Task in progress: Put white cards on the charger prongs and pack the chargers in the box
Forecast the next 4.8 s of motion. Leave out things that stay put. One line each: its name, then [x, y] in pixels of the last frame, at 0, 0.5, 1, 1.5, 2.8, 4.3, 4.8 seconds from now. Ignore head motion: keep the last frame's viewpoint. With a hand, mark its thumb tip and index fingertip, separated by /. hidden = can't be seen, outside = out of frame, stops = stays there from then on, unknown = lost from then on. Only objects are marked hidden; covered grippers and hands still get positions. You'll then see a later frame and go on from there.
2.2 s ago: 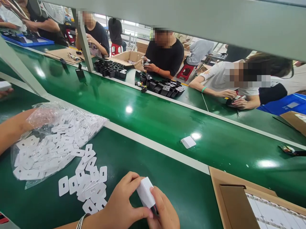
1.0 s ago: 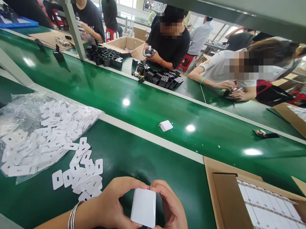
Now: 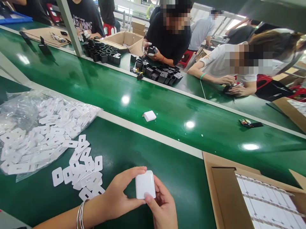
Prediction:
white charger: [145, 185] [144, 188] [152, 188] [138, 184] outside hidden hidden
white slotted card: hidden [143, 176] [137, 173] [131, 176] hidden hidden hidden
left hand: [143, 198]/[144, 171] [142, 182]/[143, 176] [138, 169]/[139, 171] [137, 167]/[136, 176] unknown
right hand: [149, 193]/[152, 174] [145, 192]/[146, 177] [154, 193]/[153, 182] [145, 194]/[135, 186] outside unknown

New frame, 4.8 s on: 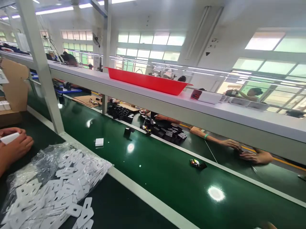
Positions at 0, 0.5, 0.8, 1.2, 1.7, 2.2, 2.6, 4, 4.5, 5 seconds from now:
white slotted card: hidden hidden [81, 213] [94, 221] outside hidden hidden hidden hidden hidden

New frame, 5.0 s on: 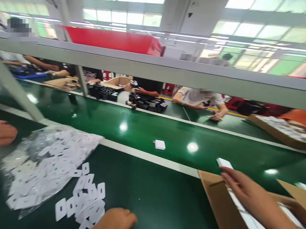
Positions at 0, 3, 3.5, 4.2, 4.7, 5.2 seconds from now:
white charger: [160, 145] [128, 197] [124, 184] [125, 193] [125, 196] [124, 201]
white slotted card: hidden hidden [127, 173] [137, 186] [138, 185] [132, 194]
right hand: [223, 177]/[218, 172] [131, 214]/[129, 190] [126, 200]/[129, 179] [136, 188]/[135, 191] [140, 189]/[134, 177] [134, 193]/[124, 186]

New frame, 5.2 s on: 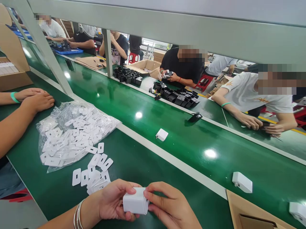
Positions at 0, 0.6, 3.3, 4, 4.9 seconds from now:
white charger: [135, 201] [135, 185] hidden hidden hidden
white charger: [298, 211] [298, 211] [220, 171] [177, 167] [144, 182]
white slotted card: [146, 201] [142, 175] hidden hidden hidden
white slotted card: hidden hidden hidden [105, 143] [132, 172]
left hand: [135, 192]/[143, 193] [136, 187]/[139, 169] unknown
right hand: [149, 202]/[140, 192] [135, 200]/[144, 177] [228, 174]/[218, 164] [177, 173]/[173, 155] [138, 190]/[144, 167]

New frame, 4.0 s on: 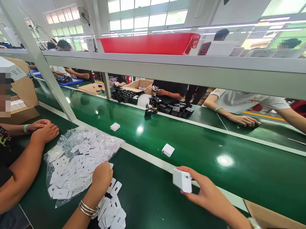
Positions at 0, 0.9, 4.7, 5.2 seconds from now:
white charger: [182, 181] [153, 200] hidden hidden
white slotted card: [110, 166] [141, 193] hidden hidden
left hand: [113, 168]/[113, 167] [145, 190]/[145, 192] unknown
right hand: [184, 188]/[178, 169] [150, 214]/[152, 186] outside outside

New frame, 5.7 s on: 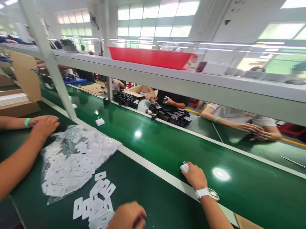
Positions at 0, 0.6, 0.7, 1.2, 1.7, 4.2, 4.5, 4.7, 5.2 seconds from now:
white charger: [185, 168] [146, 202] [140, 208] [142, 215] [144, 216] hidden hidden hidden hidden
white charger: [276, 220] [276, 220] [276, 220] [276, 220] [276, 220] [276, 220] [204, 182] [178, 169] [155, 193]
white slotted card: hidden [120, 198] [127, 202] [132, 207] [134, 207] hidden hidden hidden hidden
white slotted card: hidden hidden hidden hidden hidden hidden hidden [100, 174] [104, 170]
left hand: [139, 210]/[139, 206] [126, 198]/[124, 194] [131, 198]/[131, 197] [135, 202]/[138, 205] [138, 197]/[140, 204] unknown
right hand: [183, 169]/[184, 163] [145, 213]/[150, 191] [139, 223]/[148, 198] outside/[151, 208] [143, 228]/[153, 206] [245, 211]/[245, 210] unknown

